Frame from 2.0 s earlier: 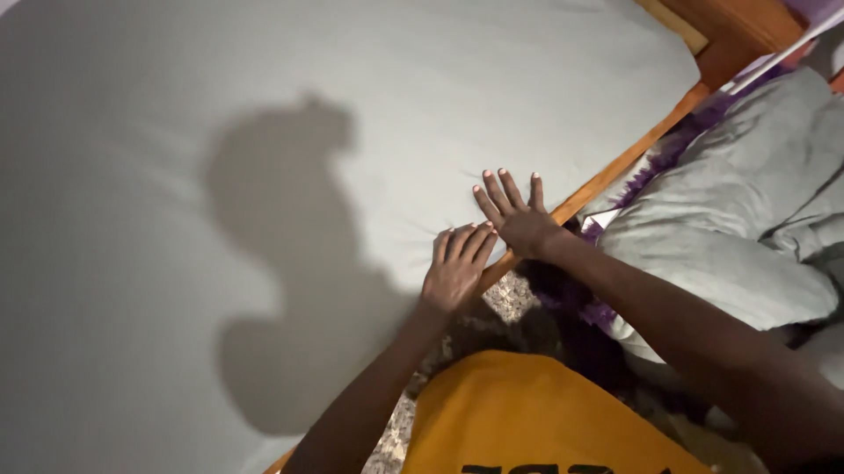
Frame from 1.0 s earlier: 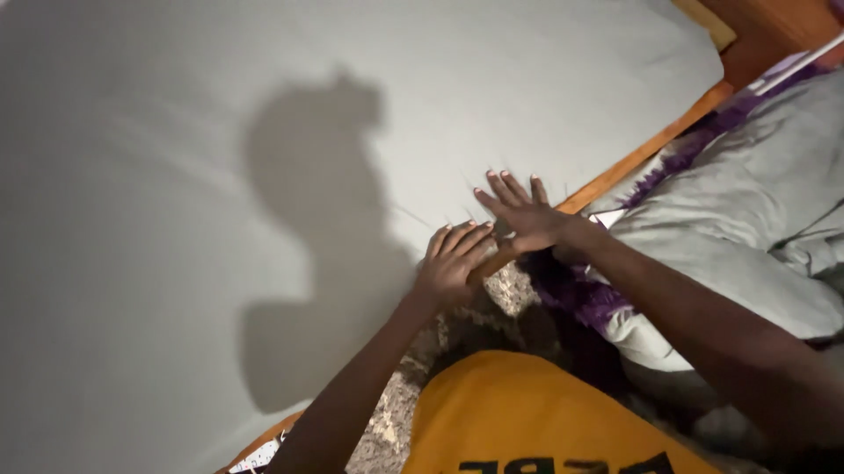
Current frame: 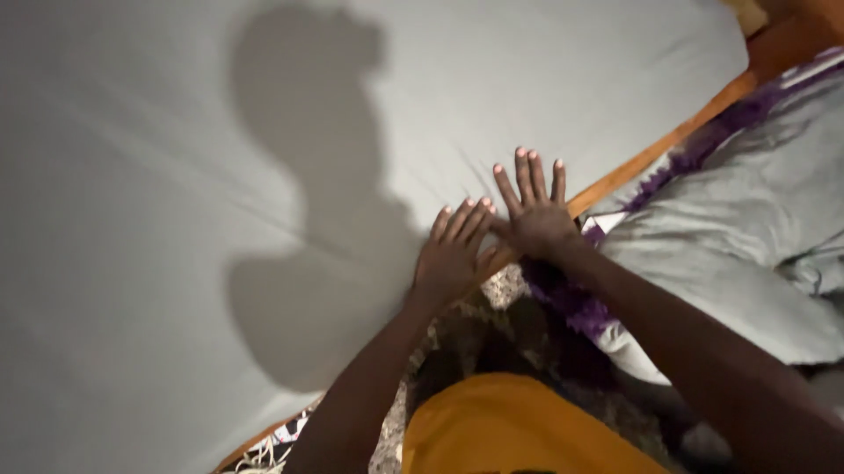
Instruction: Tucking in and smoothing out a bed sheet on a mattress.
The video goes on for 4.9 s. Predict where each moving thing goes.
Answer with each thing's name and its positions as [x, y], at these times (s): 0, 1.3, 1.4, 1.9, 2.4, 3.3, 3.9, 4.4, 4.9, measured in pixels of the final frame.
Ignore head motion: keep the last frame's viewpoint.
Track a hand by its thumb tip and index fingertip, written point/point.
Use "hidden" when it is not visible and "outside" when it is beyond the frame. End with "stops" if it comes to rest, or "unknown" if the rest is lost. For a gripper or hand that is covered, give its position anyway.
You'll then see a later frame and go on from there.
light grey bed sheet: [297, 132] [270, 135] [275, 133] [290, 126] [289, 122] [286, 118] [278, 129] [272, 161] [284, 149]
left hand: [496, 249]/[490, 209] [458, 273]/[457, 218] [456, 259]/[458, 216] [450, 277]/[452, 224] [454, 274]/[441, 217] [458, 286]/[448, 234] [454, 286]/[443, 235] [458, 322]/[451, 285] [467, 329]/[455, 285]
right hand: [487, 226]/[499, 167] [486, 235]/[469, 194] [492, 235]/[472, 194] [469, 231]/[466, 196] [478, 242]/[454, 201] [455, 294]/[455, 219] [453, 295]/[452, 220] [491, 296]/[477, 259] [483, 290]/[472, 251]

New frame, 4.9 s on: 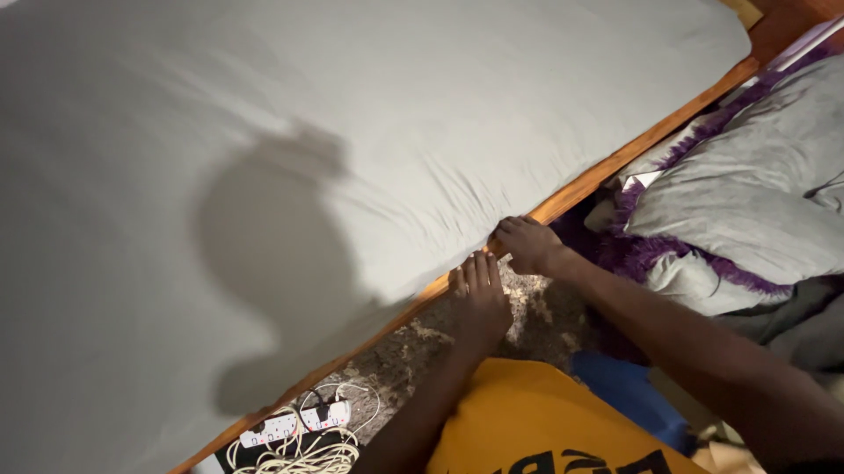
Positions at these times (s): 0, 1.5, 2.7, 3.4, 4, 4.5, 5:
light grey bed sheet: [330, 145] [347, 192] [339, 190] [349, 221] [335, 269] [340, 265] [336, 251]
left hand: [500, 293]/[486, 253] [439, 327]/[420, 307] [435, 335]/[421, 304] [418, 383]/[392, 352] [373, 424]/[358, 401] [378, 431]/[362, 405] [365, 399]/[358, 390]
right hand: [511, 262]/[498, 228] [453, 334]/[436, 305] [450, 340]/[438, 300] [445, 341]/[436, 336] [412, 407]/[384, 388] [410, 417]/[381, 402] [388, 398]/[383, 391]

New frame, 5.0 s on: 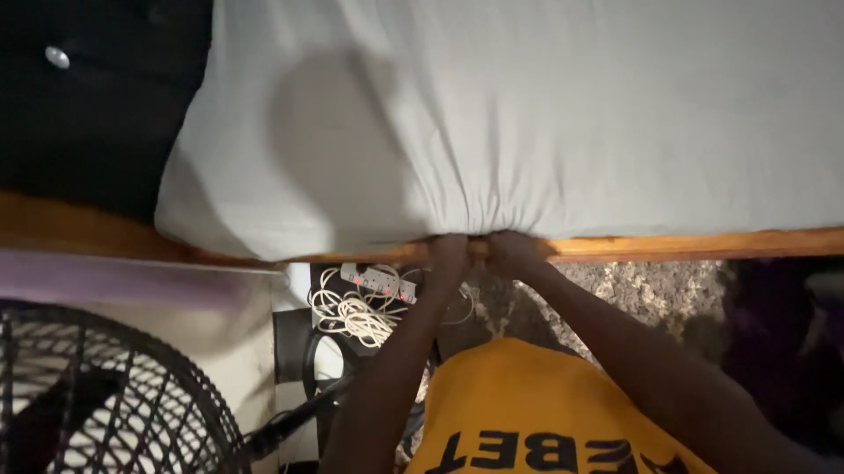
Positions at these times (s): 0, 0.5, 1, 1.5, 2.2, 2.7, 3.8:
light grey bed sheet: [508, 105] [527, 110] [531, 96] [523, 84] [511, 95] [463, 122] [451, 137]
left hand: [461, 249]/[459, 240] [474, 268]/[461, 235] [526, 241]/[519, 225] [536, 206]/[541, 163] [528, 225]/[521, 189] [308, 247]/[320, 249] [255, 314]/[274, 318]
right hand: [482, 258]/[478, 252] [495, 280]/[489, 245] [587, 209]/[603, 181] [561, 217]/[561, 149] [548, 216]/[563, 169] [393, 294]/[374, 261] [376, 326]/[360, 295]

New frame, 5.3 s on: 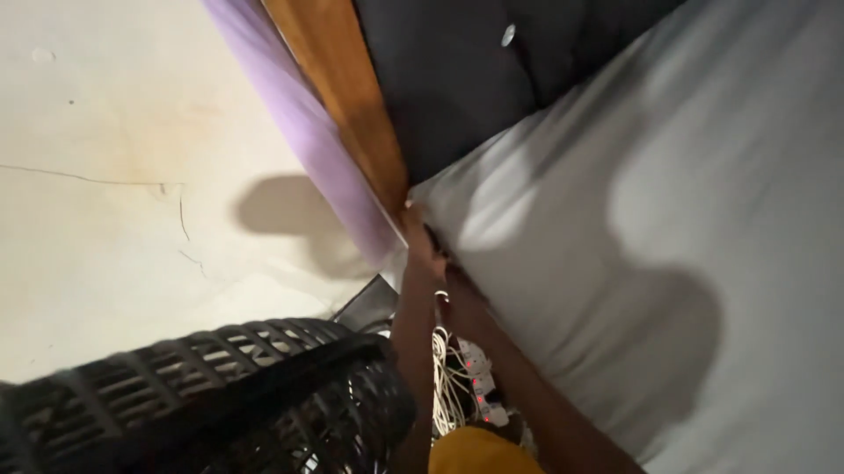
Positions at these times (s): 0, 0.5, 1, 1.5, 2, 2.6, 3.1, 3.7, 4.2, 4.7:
light grey bed sheet: [686, 250] [679, 221] [681, 203] [684, 194] [696, 208] [737, 248] [809, 291] outside outside outside
left hand: [403, 202]/[437, 201] [442, 184]/[416, 181] [461, 178]/[424, 175] [445, 171]/[421, 169] [468, 185]/[449, 184] [563, 241]/[538, 214] [589, 252]/[560, 223] outside outside outside
right hand: [439, 297]/[448, 266] [425, 287]/[421, 256] [427, 282]/[418, 253] [489, 273]/[491, 234] [496, 272]/[499, 239] [578, 332]/[591, 297] [664, 387]/[686, 350] outside outside outside

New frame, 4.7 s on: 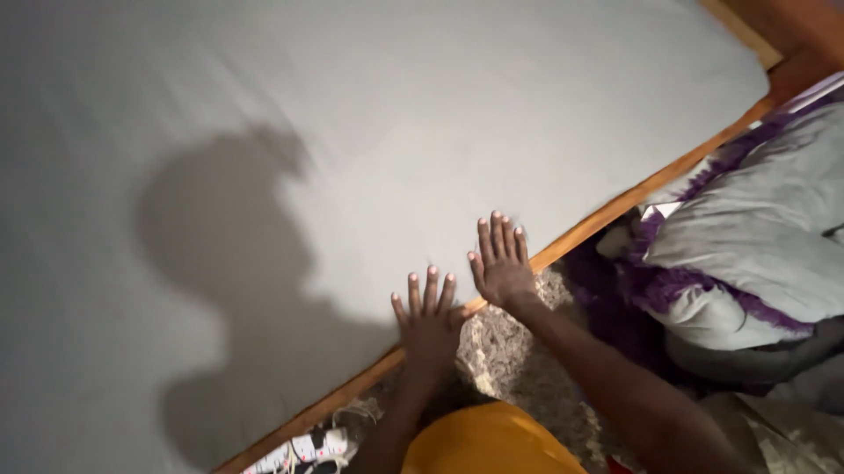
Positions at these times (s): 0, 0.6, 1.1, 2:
light grey bed sheet: [336, 158] [345, 168] [349, 218] [330, 325]
left hand: [466, 310]/[452, 278] [436, 295]/[421, 266] [373, 353]/[338, 338] outside
right hand: [473, 254]/[486, 220] [462, 275]/[461, 240] [422, 322]/[429, 284] [352, 430]/[339, 388]

